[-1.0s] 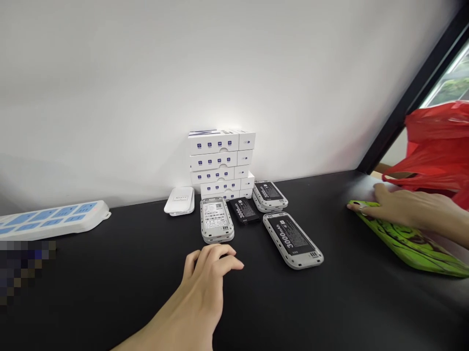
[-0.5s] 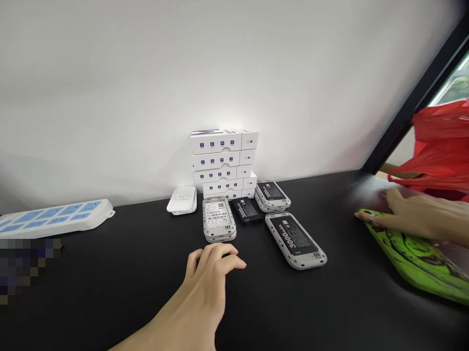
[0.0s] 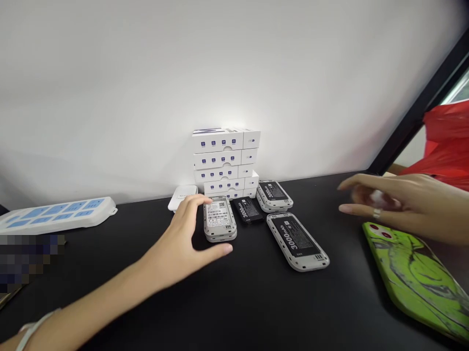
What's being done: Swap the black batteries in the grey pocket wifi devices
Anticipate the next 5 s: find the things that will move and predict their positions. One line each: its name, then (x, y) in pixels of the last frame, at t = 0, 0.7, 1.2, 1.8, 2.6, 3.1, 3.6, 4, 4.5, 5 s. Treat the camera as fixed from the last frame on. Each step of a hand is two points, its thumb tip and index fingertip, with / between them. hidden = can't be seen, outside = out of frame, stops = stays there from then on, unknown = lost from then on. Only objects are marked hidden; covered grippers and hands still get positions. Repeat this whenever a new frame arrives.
grey pocket wifi device: (219, 217) (242, 290) (242, 289) (240, 289) (248, 289) (312, 245) (313, 240) stops
grey pocket wifi device: hidden (222, 218) (222, 218) (222, 218) (222, 218) (222, 218) (221, 225) (225, 238) (246, 273) (246, 273)
black 3000mAh battery: (248, 208) (248, 210) (246, 211) (250, 212) (246, 283) (308, 240) (309, 233) stops
black 3000mAh battery: hidden hidden hidden (249, 211) (249, 211) (249, 211) (249, 211) (250, 210) (250, 210) (243, 263)
left hand: (230, 244)/(216, 205) (249, 344)/(247, 243) outside/(240, 238) outside/(238, 240) outside/(235, 237) (227, 245)/(225, 215) (225, 245)/(220, 232) (229, 272)/(216, 214) (247, 347)/(227, 221) (250, 341)/(225, 219)

